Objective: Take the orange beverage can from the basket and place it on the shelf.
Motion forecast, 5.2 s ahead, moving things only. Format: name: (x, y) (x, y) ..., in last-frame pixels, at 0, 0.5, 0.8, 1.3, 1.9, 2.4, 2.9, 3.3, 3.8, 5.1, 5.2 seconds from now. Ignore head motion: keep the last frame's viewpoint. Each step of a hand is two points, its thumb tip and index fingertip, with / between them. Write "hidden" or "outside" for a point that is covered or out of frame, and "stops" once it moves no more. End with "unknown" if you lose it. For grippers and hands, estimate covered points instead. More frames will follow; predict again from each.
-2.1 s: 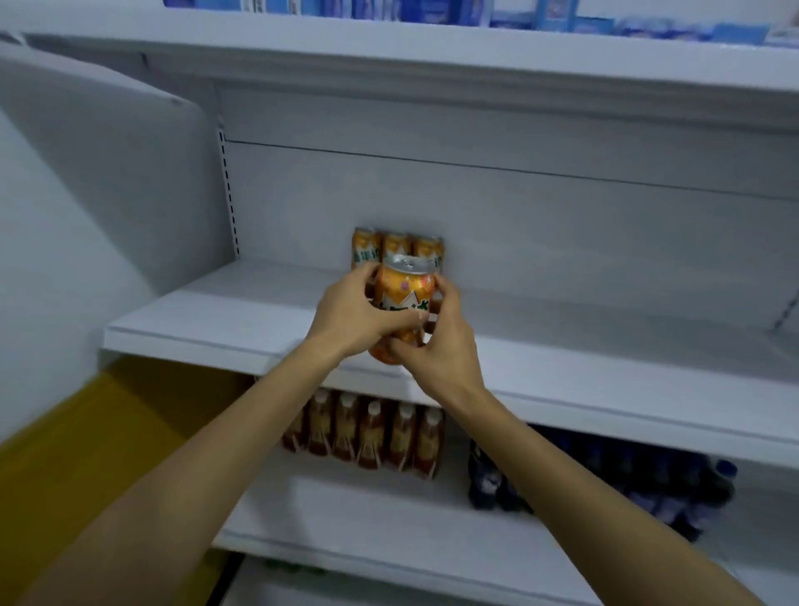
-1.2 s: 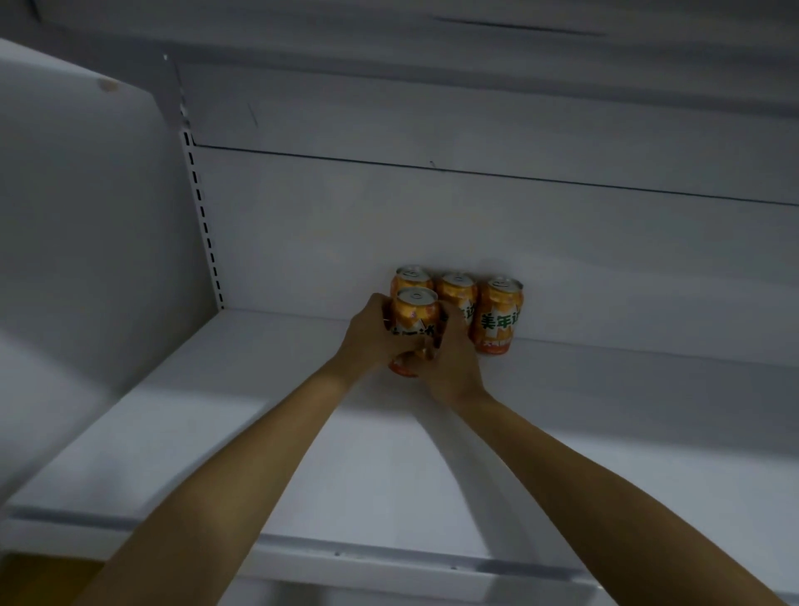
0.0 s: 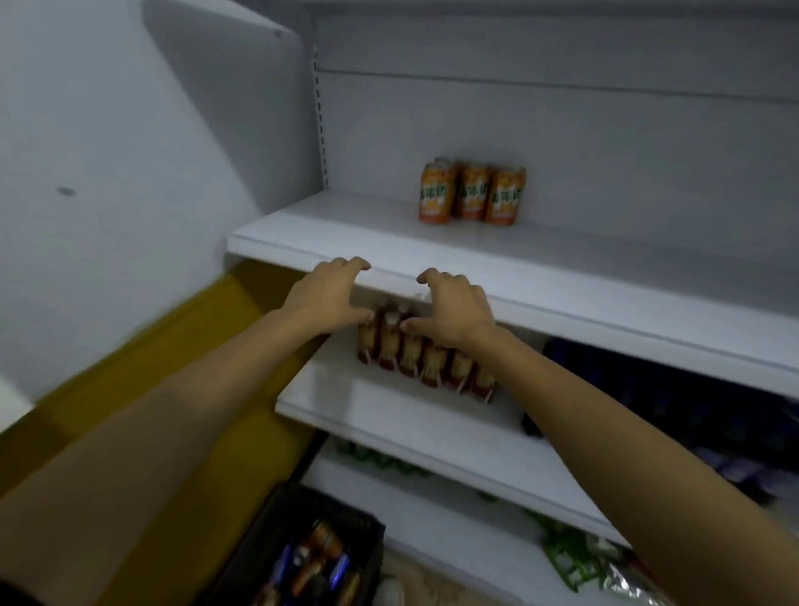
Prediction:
orange Mirinda can: hidden outside outside outside outside outside outside (526, 497) (523, 240) (471, 198) (471, 197)
left hand: (374, 313)/(367, 263) (289, 589)/(282, 530) outside outside outside outside outside (547, 556)/(506, 499) (541, 270)/(507, 248) (461, 220)/(466, 175) (457, 221)/(465, 174)
right hand: (401, 322)/(421, 278) (384, 593)/(410, 540) outside outside outside outside outside (518, 484)/(535, 450) (518, 227)/(543, 204) (459, 212)/(482, 202) (461, 211)/(482, 200)

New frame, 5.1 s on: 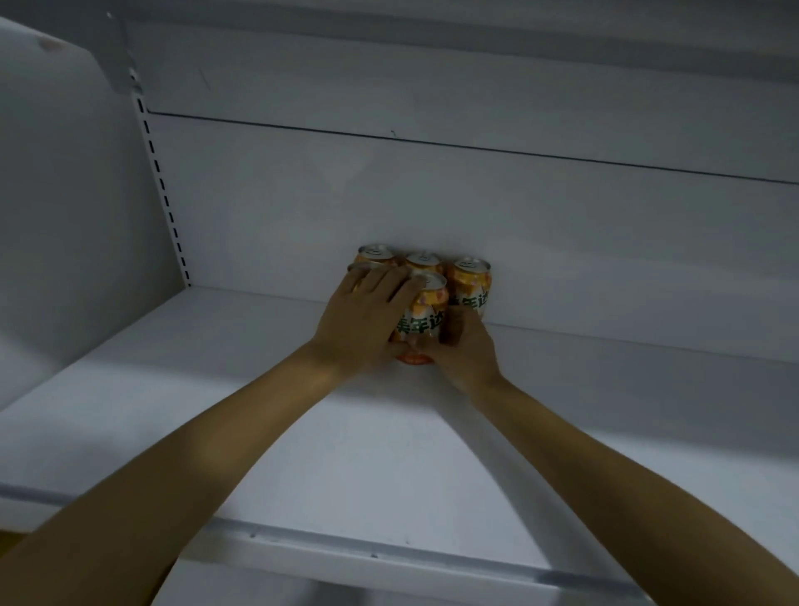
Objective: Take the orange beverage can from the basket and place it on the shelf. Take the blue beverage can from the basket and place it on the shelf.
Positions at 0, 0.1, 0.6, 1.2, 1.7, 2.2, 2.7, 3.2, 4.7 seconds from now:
left hand: (410, 351)/(412, 283) (405, 351)/(409, 282) (420, 361)/(427, 297) outside unknown
right hand: (406, 341)/(435, 315) (409, 337)/(434, 312) (456, 388)/(473, 327) outside unknown

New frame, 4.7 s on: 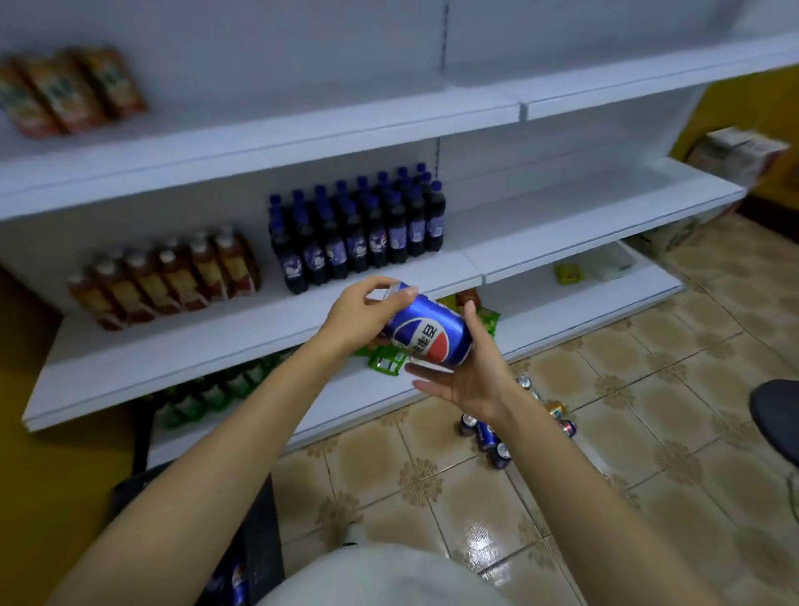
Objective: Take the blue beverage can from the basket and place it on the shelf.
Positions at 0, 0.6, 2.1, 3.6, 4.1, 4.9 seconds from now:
blue Pepsi can: (427, 327) (435, 212) (371, 49) (364, 47) stops
left hand: (417, 287)/(406, 287) (415, 210)/(430, 228) (385, 69)/(362, 50) (121, 186)/(74, 134) outside outside
right hand: (463, 306)/(416, 338) (441, 193)/(441, 180) (367, 67)/(375, 56) (188, 147)/(170, 102) (213, 508)/(172, 479) (177, 554)/(184, 545)

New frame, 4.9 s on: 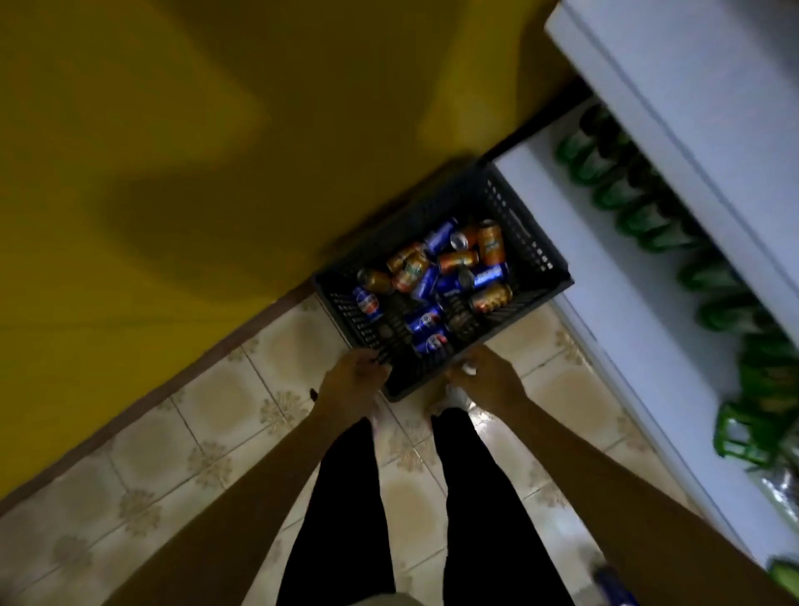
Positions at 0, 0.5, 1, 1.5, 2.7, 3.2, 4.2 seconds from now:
blue Pepsi can: (432, 342) (432, 342) (424, 337) (431, 272) hidden hidden hidden
left hand: (378, 377)/(372, 366) (414, 326)/(409, 338) (413, 339)/(417, 342) (399, 270)/(405, 286) unknown
right hand: (450, 374)/(458, 362) (431, 319)/(441, 315) (431, 318)/(439, 323) (455, 259)/(475, 273) unknown

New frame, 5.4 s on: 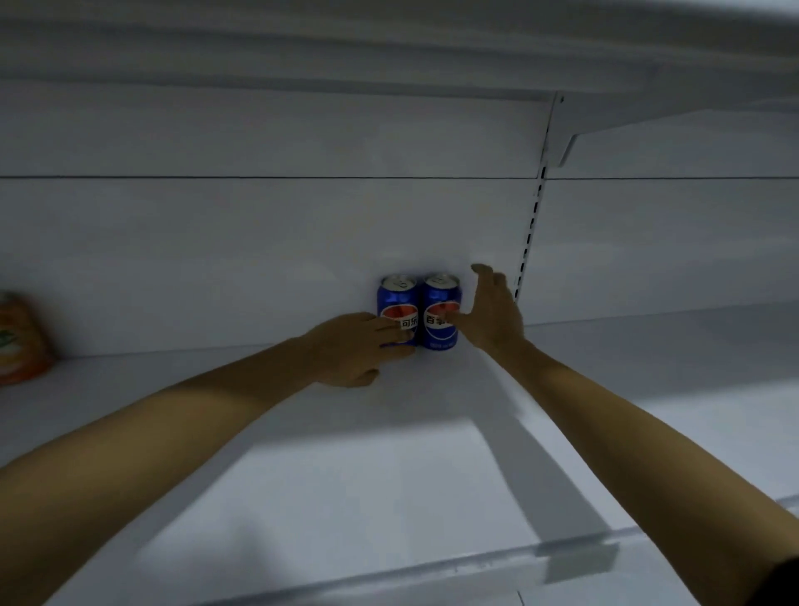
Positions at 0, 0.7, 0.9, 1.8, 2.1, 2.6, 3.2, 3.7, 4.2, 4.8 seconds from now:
left hand: (369, 377)/(406, 345) outside unknown
right hand: (441, 311)/(473, 266) outside outside unknown

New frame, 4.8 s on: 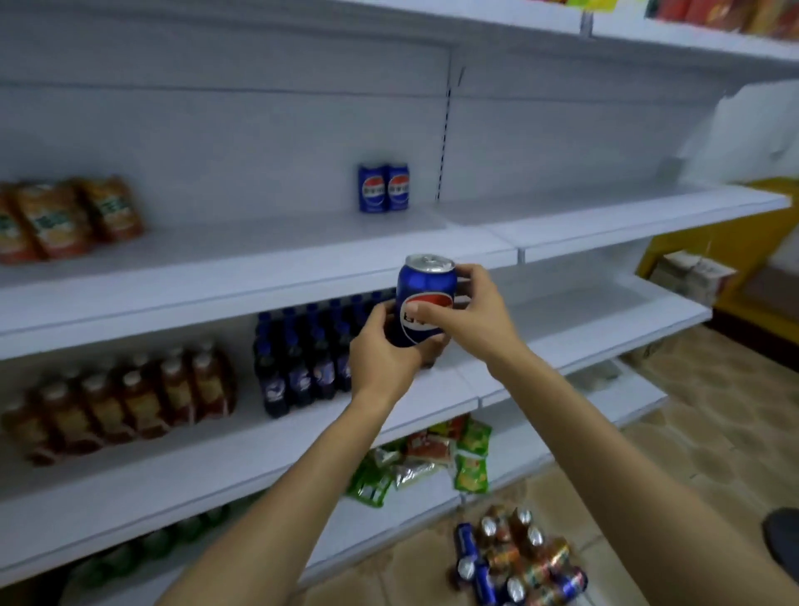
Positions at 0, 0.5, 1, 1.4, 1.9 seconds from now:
blue Pepsi can: (426, 300) (500, 215) (458, 195) (428, 185) (423, 186)
left hand: (445, 337)/(414, 308) (507, 246)/(485, 224) (467, 218)/(449, 201) (435, 202)/(421, 194) (424, 203)/(415, 195)
right hand: (410, 306)/(441, 268) (491, 221)/(512, 194) (451, 201)/(466, 178) (421, 190)/(433, 177) (418, 191)/(427, 178)

